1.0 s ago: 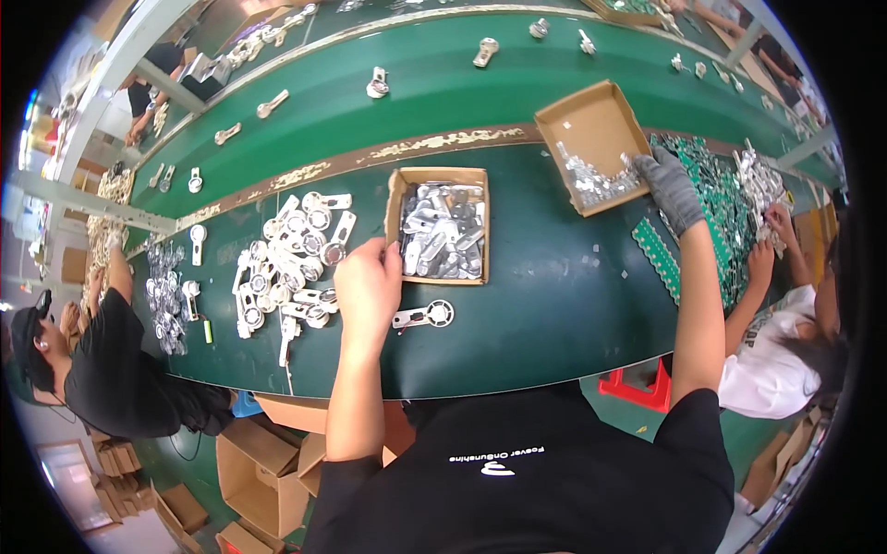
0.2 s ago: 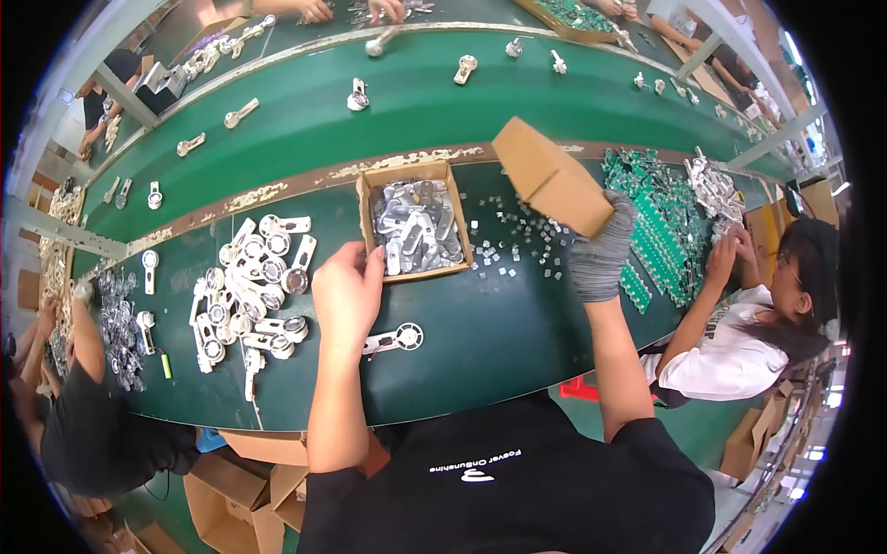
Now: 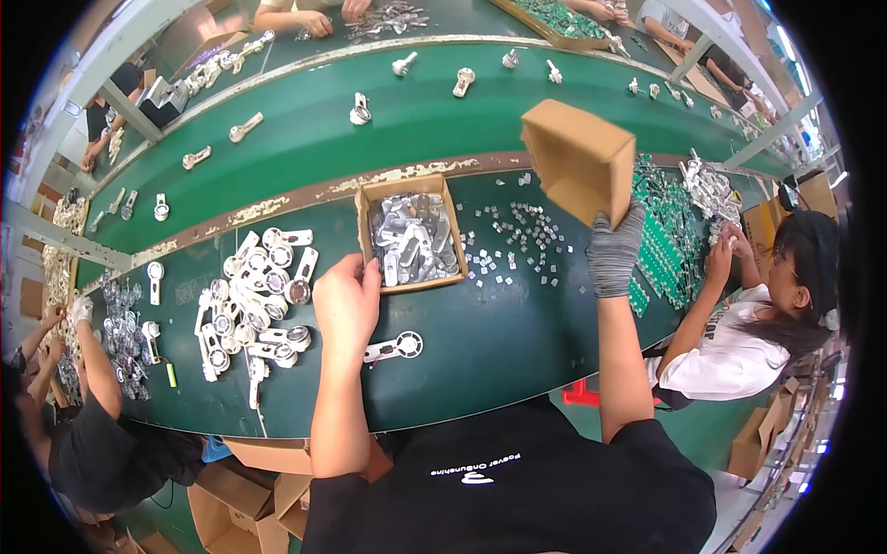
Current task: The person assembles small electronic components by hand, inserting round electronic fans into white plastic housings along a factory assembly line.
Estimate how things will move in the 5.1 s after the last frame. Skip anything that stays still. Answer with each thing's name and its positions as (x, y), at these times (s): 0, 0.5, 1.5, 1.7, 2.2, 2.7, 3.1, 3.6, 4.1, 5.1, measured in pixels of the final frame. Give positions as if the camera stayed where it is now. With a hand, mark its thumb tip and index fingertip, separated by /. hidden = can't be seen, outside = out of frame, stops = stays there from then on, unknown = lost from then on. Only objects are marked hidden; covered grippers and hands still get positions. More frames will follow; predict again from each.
shallow cardboard tray: (578, 161) (602, 133) hidden hidden hidden hidden hidden hidden hidden hidden
white plastic fan housing: (360, 108) (360, 108) (360, 108) (360, 108) (415, 99) (301, 178) (320, 228) (333, 232) (326, 240) (326, 240)
left hand: (373, 263)/(364, 264) (362, 255)/(355, 258) (358, 241)/(336, 217) (354, 169)/(355, 147) (396, 103)/(403, 97) (299, 195)/(290, 194) (315, 239)/(304, 233) (338, 236)/(324, 220) (389, 246)/(385, 232) (400, 259)/(402, 246)
right hand: (600, 212)/(616, 194) (630, 149)/(622, 151) unknown

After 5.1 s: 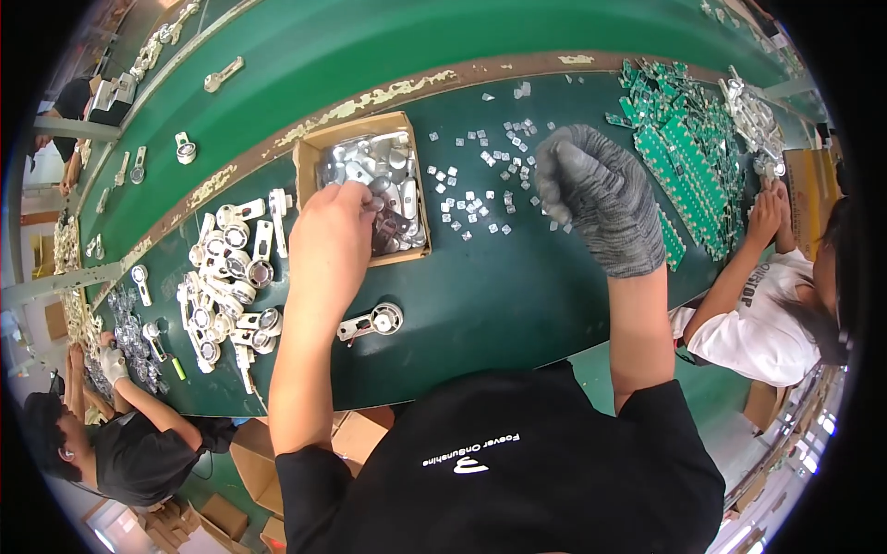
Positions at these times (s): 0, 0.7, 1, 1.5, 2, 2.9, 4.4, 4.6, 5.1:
white plastic fan housing: (310, 288) (310, 288) (310, 288) (310, 288) (310, 288) (310, 288) (317, 203) (318, 202) (310, 201)
silver oblong cover plate: (377, 205) (353, 229) (421, 267) (431, 232) (429, 224) (256, 238) (332, 227) (337, 227) (329, 225)
left hand: (368, 218)/(367, 203) (374, 258)/(367, 239) (434, 301)/(429, 285) (433, 263)/(423, 238) (432, 241)/(418, 213) (242, 235)/(261, 226) (326, 232)/(331, 211) (330, 230)/(331, 209) (324, 224)/(328, 206)
right hand: (563, 145)/(545, 155) (534, 183)/(516, 188) (494, 237)/(486, 228) (468, 239)/(460, 214) (444, 225)/(440, 210) (273, 177)/(281, 142) (291, 197)/(310, 177) (290, 198)/(313, 179) (289, 190)/(304, 166)

